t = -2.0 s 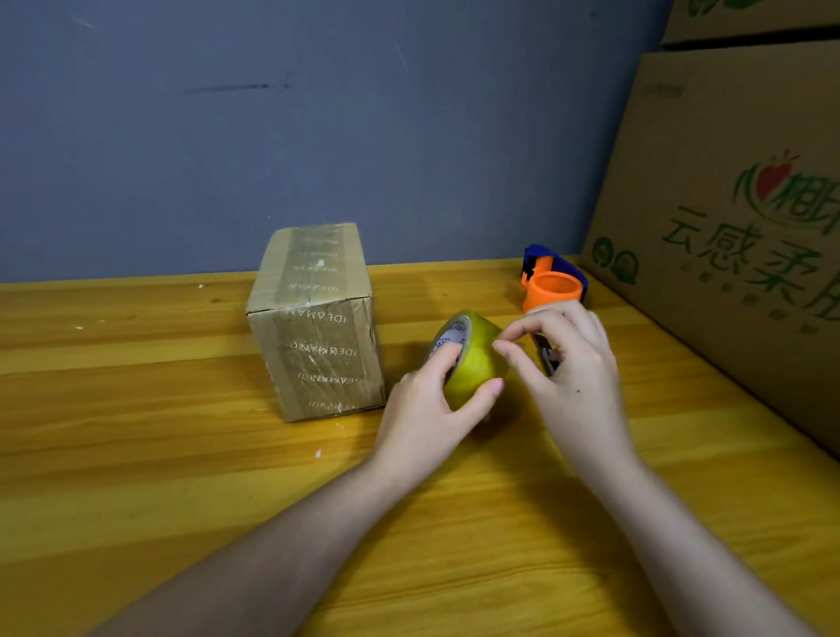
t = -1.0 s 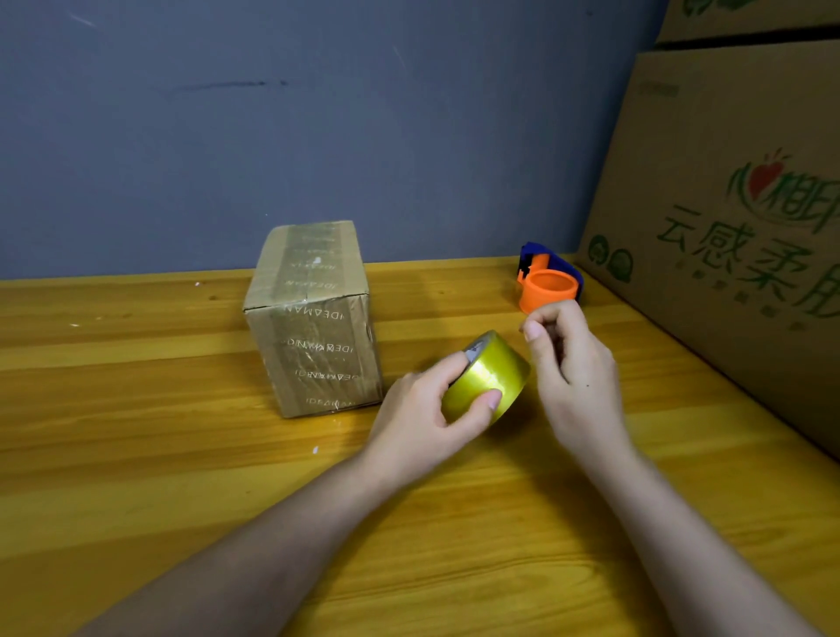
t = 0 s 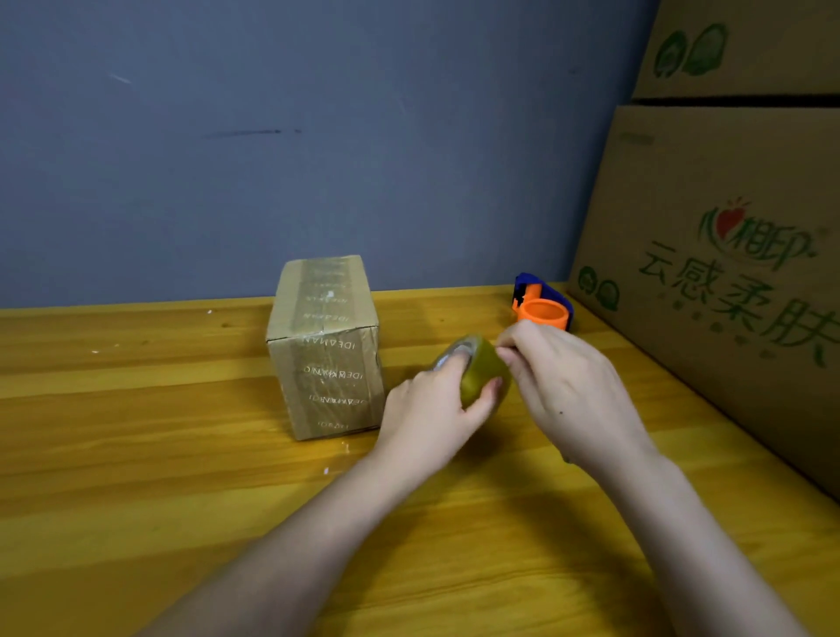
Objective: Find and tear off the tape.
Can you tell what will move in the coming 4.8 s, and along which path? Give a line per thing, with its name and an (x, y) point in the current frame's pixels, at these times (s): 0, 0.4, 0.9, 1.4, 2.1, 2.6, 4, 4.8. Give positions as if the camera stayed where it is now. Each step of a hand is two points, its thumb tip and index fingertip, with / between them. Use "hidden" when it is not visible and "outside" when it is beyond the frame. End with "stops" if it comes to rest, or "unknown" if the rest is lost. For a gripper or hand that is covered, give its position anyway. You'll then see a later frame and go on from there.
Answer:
yellowish roll of clear tape: (474, 373) (468, 414) (475, 390) (448, 434) (462, 447) (463, 446) (453, 439) (454, 439)
left hand: (496, 373)/(477, 350) (488, 359)/(490, 396) (503, 403)/(497, 387) (474, 372)/(470, 402) (473, 306)/(448, 283) (464, 285)/(462, 288) (460, 270)/(467, 296) (455, 268)/(466, 289)
right hand: (502, 349)/(504, 355) (494, 300)/(505, 310) (510, 283)/(521, 293) (479, 284)/(496, 281) (453, 271)/(469, 265) (457, 277)/(459, 264) (502, 298)/(496, 288) (503, 303)/(484, 292)

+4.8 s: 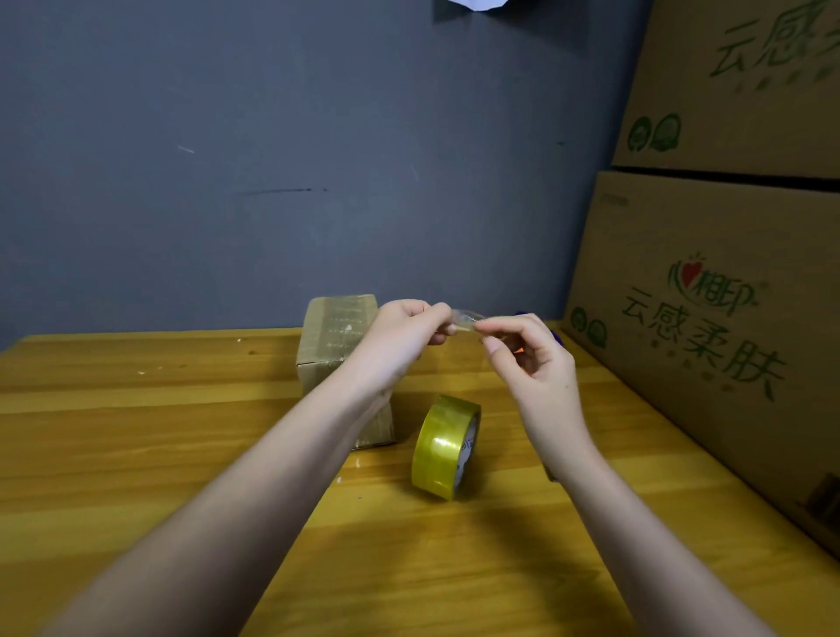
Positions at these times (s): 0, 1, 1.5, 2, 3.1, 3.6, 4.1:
yellowish roll of clear tape: (446, 447) (445, 445) (448, 452) (451, 453) (454, 449) (441, 439) (431, 419)
left hand: (450, 309)/(458, 326) (457, 304)/(439, 330) (478, 333)/(480, 326) (463, 328)/(465, 334) (465, 418)/(455, 421) (457, 391)/(458, 411) (447, 394)/(437, 416)
right hand: (487, 338)/(473, 328) (482, 332)/(478, 329) (484, 331)/(481, 327) (484, 332)/(483, 322) (477, 323)/(473, 328) (483, 319)/(479, 312) (487, 330)/(486, 334)

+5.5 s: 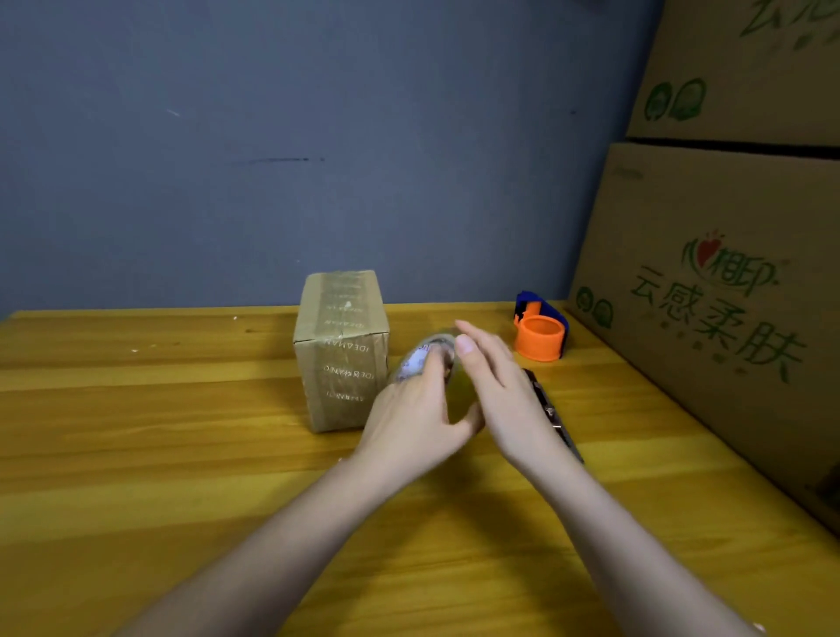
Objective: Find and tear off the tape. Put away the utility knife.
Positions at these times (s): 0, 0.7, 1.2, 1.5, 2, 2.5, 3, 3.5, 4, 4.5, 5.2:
yellowish roll of clear tape: (429, 369) (482, 405) (490, 414) (487, 418) (501, 378) (495, 318) (482, 327) (481, 336) stops
black and silver utility knife: (553, 416) (553, 416) (553, 416) (553, 416) (553, 416) (553, 416) (553, 416) (553, 416) (553, 416) (633, 439) (596, 373)
left hand: (483, 391)/(460, 344) (514, 446)/(495, 398) (521, 461)/(493, 411) (518, 472)/(490, 423) (522, 398)/(465, 325) (529, 334)/(460, 288) (510, 340)/(454, 302) (509, 347)/(453, 310) (512, 375)/(493, 350) (557, 407)/(575, 410) (529, 378)/(523, 353)
right hand: (456, 341)/(447, 320) (469, 327)/(435, 345) (477, 328)/(438, 363) (481, 337)/(440, 371) (533, 323)/(497, 327) (523, 292)/(515, 303) (494, 314)/(507, 304) (497, 323)/(508, 314) (530, 336)/(518, 339) (538, 389)/(542, 376) (524, 382)/(528, 360)

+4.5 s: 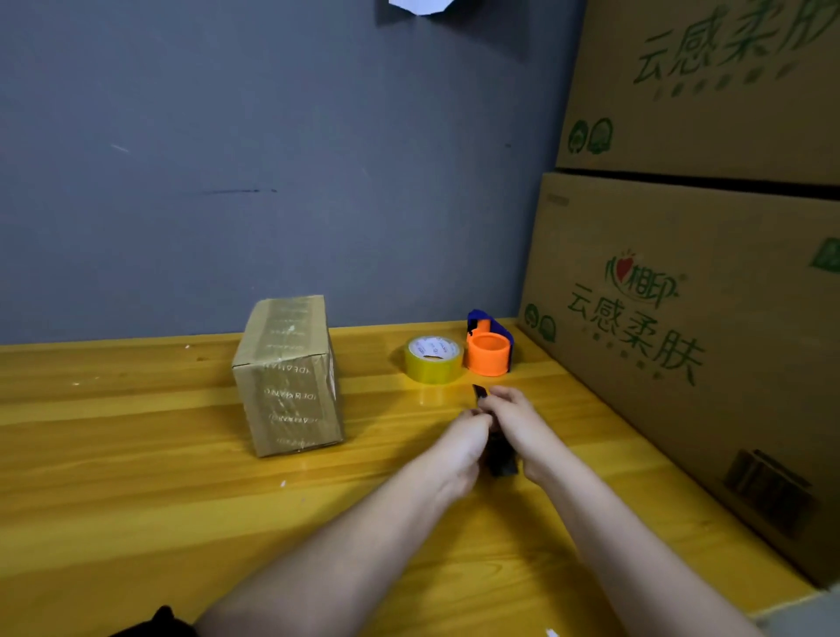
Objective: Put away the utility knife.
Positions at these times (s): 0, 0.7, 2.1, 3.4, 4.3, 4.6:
black and silver utility knife: (495, 433) (473, 395) (410, 398) (401, 402) (395, 392) (398, 384)
left hand: (494, 418)/(508, 420) (464, 391)/(460, 368) (405, 461)/(405, 411) (402, 437)/(415, 418) (398, 441)/(389, 398) (401, 422)/(393, 377)
right hand: (478, 402)/(484, 389) (463, 395)/(467, 375) (392, 403)/(390, 367) (384, 425)/(384, 394) (383, 413)/(394, 376) (387, 400)/(403, 374)

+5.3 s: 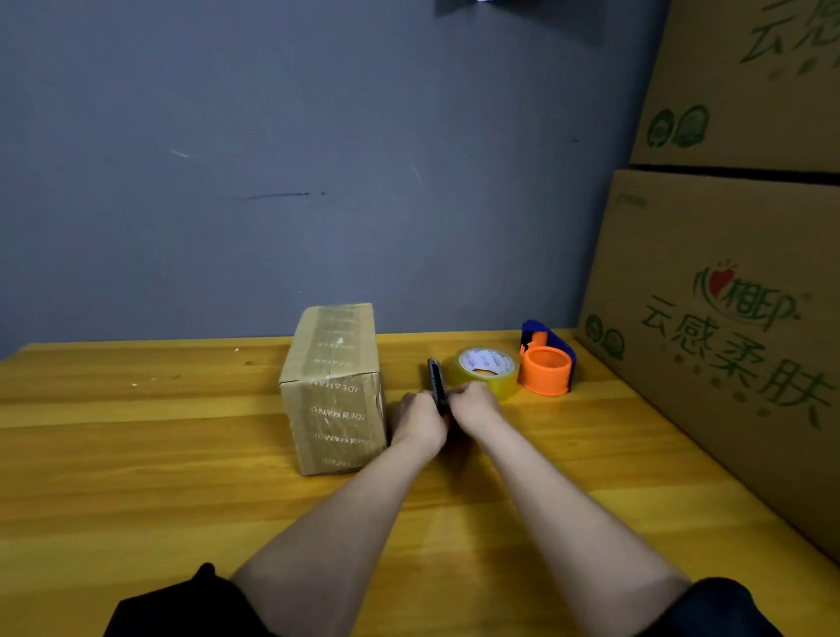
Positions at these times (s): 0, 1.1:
black and silver utility knife: (440, 393) (437, 411)
left hand: (444, 410)/(443, 406) (424, 354)/(441, 330)
right hand: (447, 397)/(439, 401) (438, 376)/(425, 373)

